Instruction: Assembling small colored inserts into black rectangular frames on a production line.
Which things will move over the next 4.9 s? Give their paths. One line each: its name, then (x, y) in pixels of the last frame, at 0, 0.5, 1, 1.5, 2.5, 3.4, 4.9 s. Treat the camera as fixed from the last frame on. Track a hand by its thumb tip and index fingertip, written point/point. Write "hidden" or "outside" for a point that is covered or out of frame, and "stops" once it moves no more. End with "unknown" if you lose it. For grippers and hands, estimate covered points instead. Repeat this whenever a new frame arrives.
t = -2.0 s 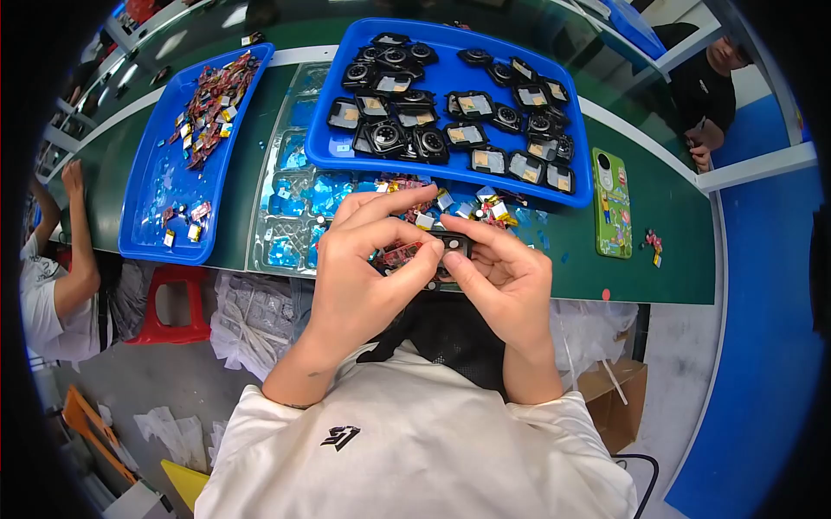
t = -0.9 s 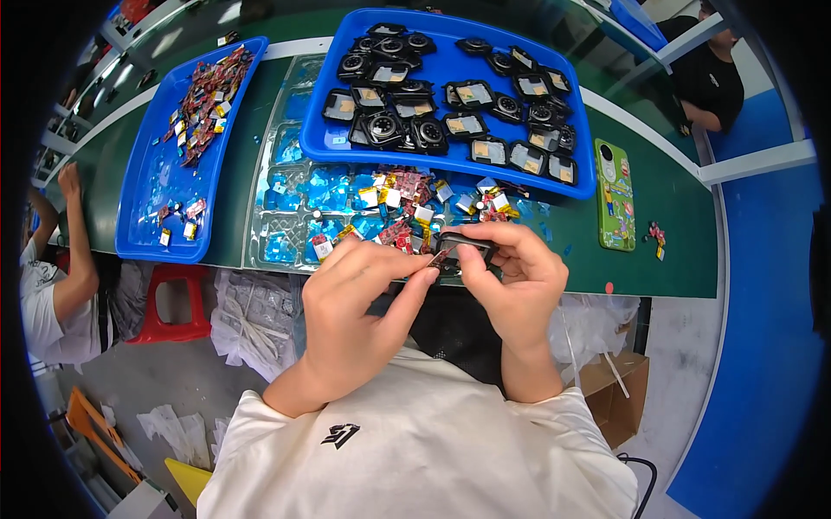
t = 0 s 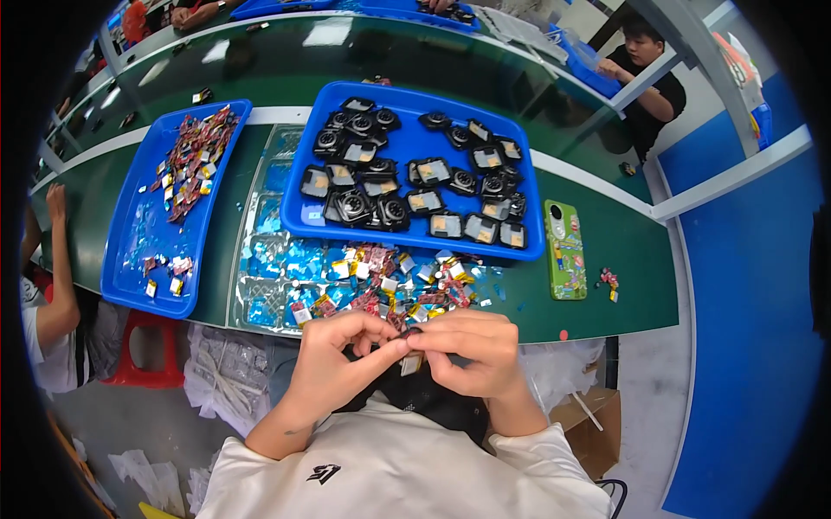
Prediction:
black watch case frame: (418, 337) (534, 105) (522, 123) hidden hidden hidden hidden
red circuit board with battery: (409, 345) (525, 100) (509, 118) stops
red circuit board with battery: hidden hidden (375, 311) (375, 311) (412, 320) (412, 362) (366, 369)
left hand: (401, 348)/(392, 335) (348, 337)/(343, 300) (343, 306)/(340, 290) (370, 334)/(359, 308) (393, 337)/(395, 324) (396, 374)/(392, 368) (397, 374)/(396, 363)
right hand: (432, 340)/(421, 331) (546, 116)/(538, 99) (548, 130)/(544, 119) (413, 309)/(414, 294) (427, 313)/(433, 311) (411, 360)/(410, 343) (421, 362)/(429, 345)

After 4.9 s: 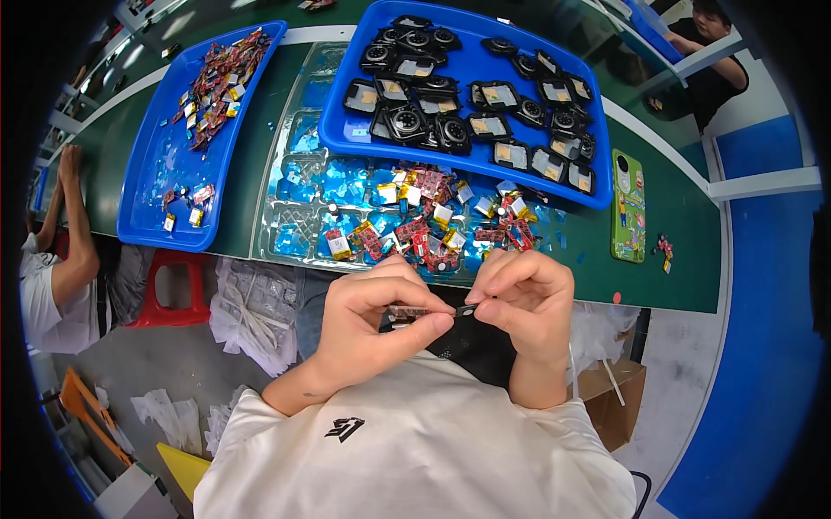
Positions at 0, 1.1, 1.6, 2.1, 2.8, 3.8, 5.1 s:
black watch case frame: (547, 165) (551, 165) (468, 248) (457, 259) (464, 256) (480, 283) (670, 121)
red circuit board with battery: (409, 313) (414, 308) (409, 276) (409, 271) (434, 282) (464, 292) (669, 114)
left hand: (445, 322)/(445, 309) (441, 316)/(438, 309) (441, 276)/(439, 268) (437, 269)/(434, 261) (442, 274)/(443, 260) (446, 286)/(437, 269) (403, 300)/(408, 264)
right hand: (475, 310)/(488, 291) (560, 165)/(563, 143) (468, 254)/(470, 217) (453, 272)/(451, 235) (467, 261)/(469, 235) (464, 287)/(478, 270) (651, 113)/(667, 125)

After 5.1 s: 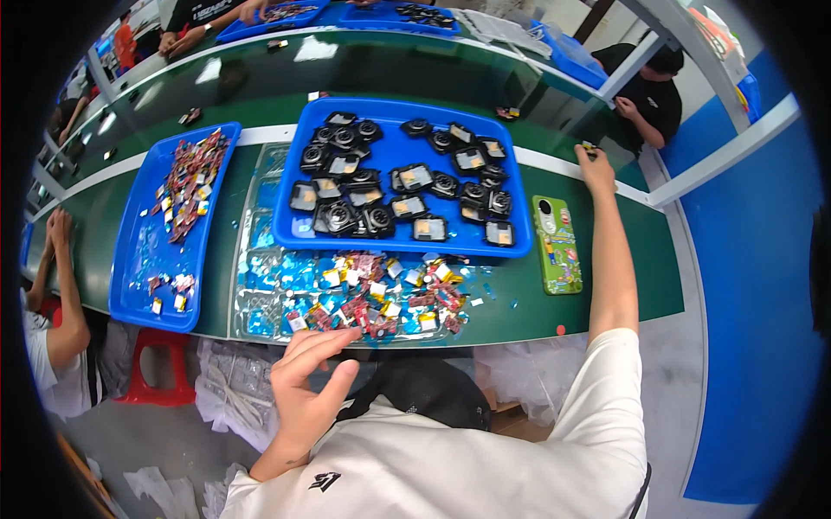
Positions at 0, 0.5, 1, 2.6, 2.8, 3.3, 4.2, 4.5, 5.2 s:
black watch case frame: (591, 152) (534, 167) stops
red circuit board with battery: (588, 145) (528, 163) stops
black watch case frame: (430, 230) (430, 230) (430, 230) (430, 230) (430, 230) (430, 230) (430, 230) (443, 227) (396, 310)
red circuit board with battery: hidden hidden hidden (373, 347) (370, 349) (368, 353) (350, 347) (357, 351) (350, 332)
left hand: (355, 363)/(354, 334) (357, 352)/(359, 335) (369, 351)/(374, 338) (386, 352)/(374, 345) (393, 352)/(385, 340) (398, 358)/(395, 346) (383, 348)/(376, 341) (391, 351)/(387, 345) (380, 323)/(376, 317)
right hand: (579, 148)/(597, 154) (556, 201)/(557, 197) (451, 287)/(458, 274) (404, 334)/(407, 321) (402, 343)/(406, 329) (425, 344)/(419, 352) (451, 236)/(449, 214) (448, 219)/(444, 189) (393, 323)/(403, 294)

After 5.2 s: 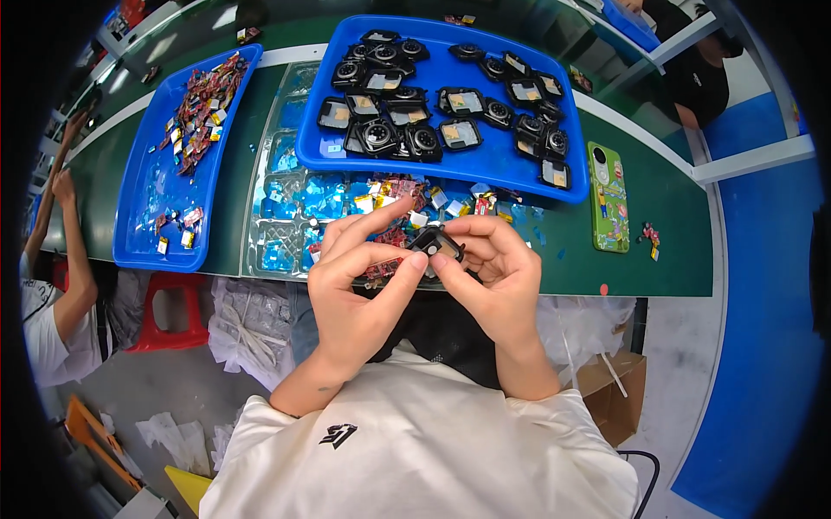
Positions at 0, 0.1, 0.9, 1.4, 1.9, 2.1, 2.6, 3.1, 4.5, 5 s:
black watch case frame: (438, 247) (436, 247) (431, 256) (431, 261) (430, 261) (437, 254) (454, 256) (456, 274) (581, 66) (603, 89)
red circuit board with battery: (382, 270) (379, 269) (374, 267) (374, 269) (375, 268) (385, 272) (427, 262) (440, 284) (578, 61) (598, 83)
left hand: (418, 261)/(414, 253) (418, 261)/(414, 254) (412, 258)/(408, 253) (410, 263)/(407, 259) (411, 261)/(410, 259) (419, 265)/(416, 258) (417, 273)/(411, 261) (429, 290)/(428, 282) (394, 287)/(384, 245) (378, 273)/(375, 256)
right hand: (433, 261)/(447, 229) (433, 262)/(448, 229) (427, 267)/(434, 229) (428, 268)/(434, 233) (428, 263)/(432, 237) (435, 258)/(442, 235) (458, 249)/(466, 230) (451, 273)/(463, 257) (591, 73)/(588, 69) (615, 102)/(619, 101)

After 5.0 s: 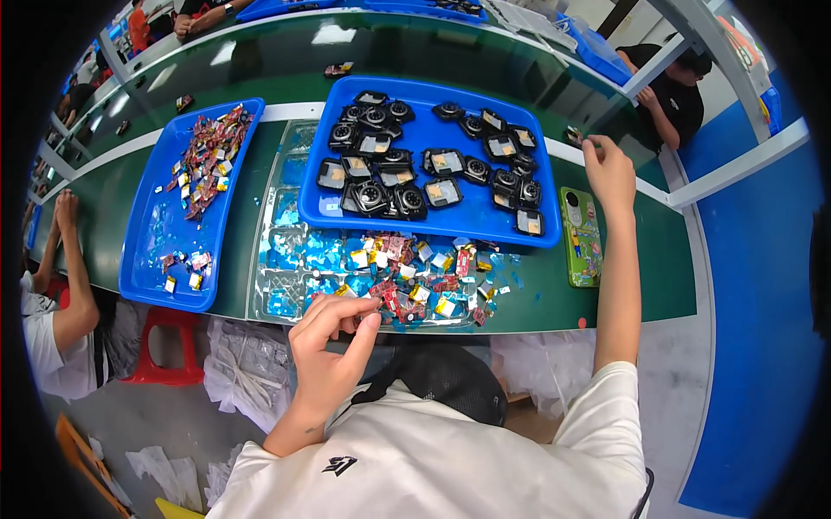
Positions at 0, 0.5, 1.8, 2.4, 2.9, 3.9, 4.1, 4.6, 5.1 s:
black watch case frame: (528, 222) (528, 222) (528, 222) (528, 222) (528, 222) (528, 222) (525, 209) (493, 231) (434, 287)
red circuit board with battery: hidden hidden (427, 282) (414, 318) (397, 330) (380, 330) (377, 335) (394, 306) (383, 305)
left hand: (373, 318)/(371, 302) (383, 322)/(383, 310) (414, 301)/(423, 276) (409, 326)/(413, 313) (411, 342)/(409, 337) (404, 336)/(401, 333) (403, 340)/(399, 336) (406, 323)/(402, 316) (414, 293)/(414, 286)
right hand: (586, 144)/(590, 143) (465, 277)/(464, 256) (435, 321)/(451, 287) (437, 311)/(437, 299) (441, 336)/(432, 312) (474, 263)/(461, 246) (523, 196)/(504, 166) (484, 235)/(488, 199) (426, 295)/(427, 256)

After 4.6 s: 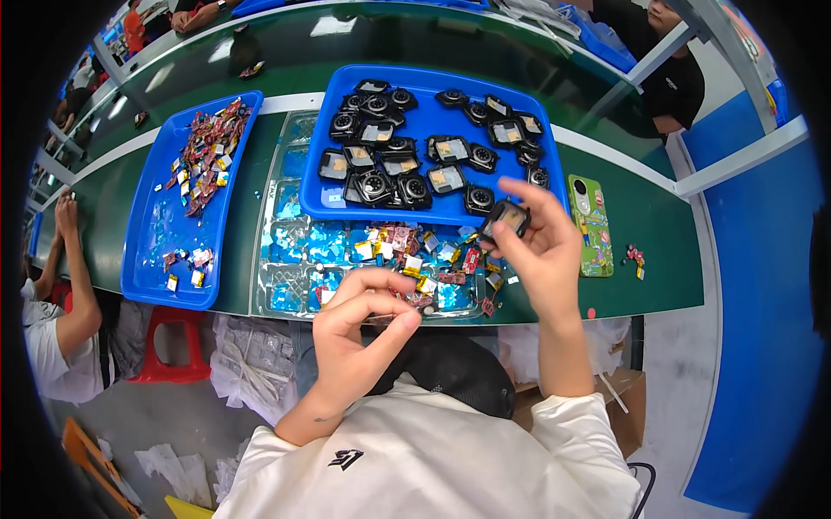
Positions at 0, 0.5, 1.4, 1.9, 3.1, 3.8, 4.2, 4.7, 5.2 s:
black watch case frame: (505, 222) (452, 282) (458, 288) (458, 285) (580, 101) (567, 125) stops
red circuit board with battery: (405, 302) (400, 303) (430, 298) (448, 300) (572, 94) (560, 118) stops
red circuit board with battery: hidden hidden hidden hidden (394, 289) (394, 289) (402, 289) (432, 304) (427, 305)
left hand: (416, 317)/(412, 311) (424, 287)/(424, 279) (419, 300)/(416, 286) (413, 302)/(416, 295) (389, 301)/(382, 271) (397, 307)/(388, 283) (385, 309)/(383, 285) (427, 327)/(415, 282) (416, 324)/(409, 313)
right hand: (496, 226)/(500, 188) (437, 289)/(438, 248) (445, 279)/(452, 264) (446, 287)/(464, 283) (593, 122)/(592, 105) (503, 248)/(505, 227) (425, 311)/(428, 297) (451, 304)/(456, 277) (441, 312)/(462, 289)

